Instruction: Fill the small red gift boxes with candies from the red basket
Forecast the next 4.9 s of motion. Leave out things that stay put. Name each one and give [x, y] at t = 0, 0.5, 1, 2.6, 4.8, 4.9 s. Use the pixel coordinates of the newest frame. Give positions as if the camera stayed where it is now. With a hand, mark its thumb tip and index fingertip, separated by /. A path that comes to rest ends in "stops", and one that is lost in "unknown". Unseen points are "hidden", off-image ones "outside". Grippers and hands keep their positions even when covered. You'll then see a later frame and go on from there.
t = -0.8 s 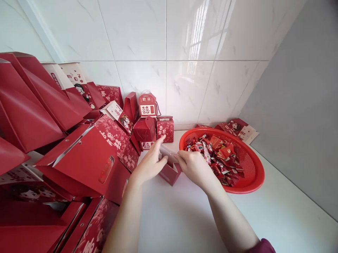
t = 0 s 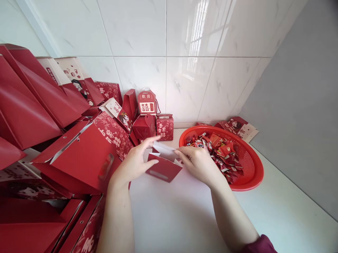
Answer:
small plain red gift box: [164, 164] [159, 175] [164, 152] [168, 136] stops
left hand: [158, 160]/[161, 140] [153, 163]/[160, 159] [152, 148]/[155, 142] [159, 154]/[161, 152] unknown
right hand: [177, 152]/[180, 161] [168, 163]/[168, 165] [170, 139]/[167, 140] [181, 132]/[180, 123] unknown

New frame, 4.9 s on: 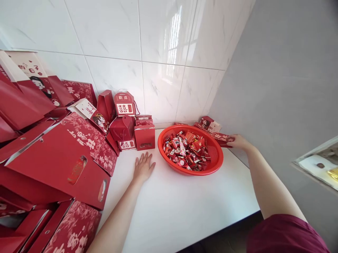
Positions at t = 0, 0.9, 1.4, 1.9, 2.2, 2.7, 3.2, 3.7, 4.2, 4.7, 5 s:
small red floral gift box: hidden [151, 187] [137, 179] [162, 133] [175, 122] [180, 115] [164, 186] [156, 179] [151, 187] [147, 180] [148, 177]
left hand: [154, 162]/[152, 154] [139, 175]/[143, 162] [133, 169]/[125, 158] [150, 145]/[149, 140] [161, 136]/[161, 133] [171, 135]/[172, 135] [162, 156]/[159, 143] [148, 171]/[149, 166] [148, 169]/[146, 168] [141, 164]/[146, 160] [144, 162]/[147, 163]

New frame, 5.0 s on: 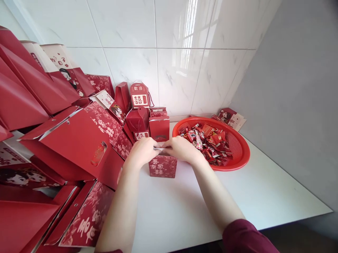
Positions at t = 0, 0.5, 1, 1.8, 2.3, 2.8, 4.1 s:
small red floral gift box: [163, 164] [161, 164] [162, 165] [165, 164] [166, 165] [169, 167] [170, 168]
left hand: [159, 150]/[162, 152] [152, 151]/[157, 153] [159, 151]/[159, 154] [158, 150]/[165, 151] [156, 159]/[172, 148] [162, 162]/[173, 153] [166, 164]/[178, 153]
right hand: [166, 150]/[162, 151] [175, 148]/[171, 154] [166, 147]/[158, 150] [182, 145]/[172, 145] [212, 165]/[211, 157] [214, 164]/[209, 156] [179, 147]/[176, 148]

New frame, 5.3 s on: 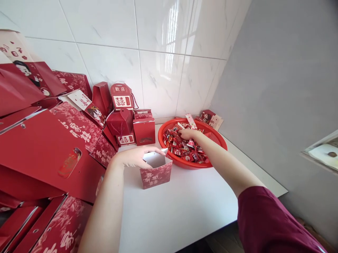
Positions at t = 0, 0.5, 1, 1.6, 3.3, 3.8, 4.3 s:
small red floral gift box: [156, 172] [156, 171] [156, 171] [155, 173] [150, 161] [150, 167] [151, 172]
red and white snack packet: hidden hidden [178, 146] [169, 148] hidden [159, 150] [148, 159]
left hand: [151, 168]/[165, 156] [152, 167]/[166, 155] [151, 166]/[166, 154] [159, 158]/[157, 157] [146, 154]/[142, 154] unknown
right hand: [178, 139]/[179, 137] [179, 148]/[182, 147] [182, 153]/[178, 147] [170, 149]/[176, 149] unknown

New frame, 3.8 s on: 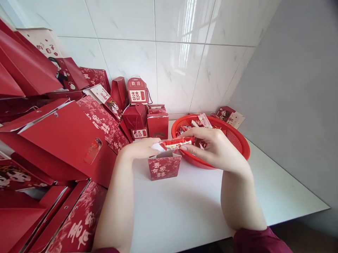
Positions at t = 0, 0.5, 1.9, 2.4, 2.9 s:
red and white snack packet: [176, 143] [163, 152] hidden hidden hidden
right hand: [184, 146]/[181, 142] [175, 145]/[170, 145] [198, 147]/[192, 146] [192, 157]/[188, 148] [194, 158]/[195, 157]

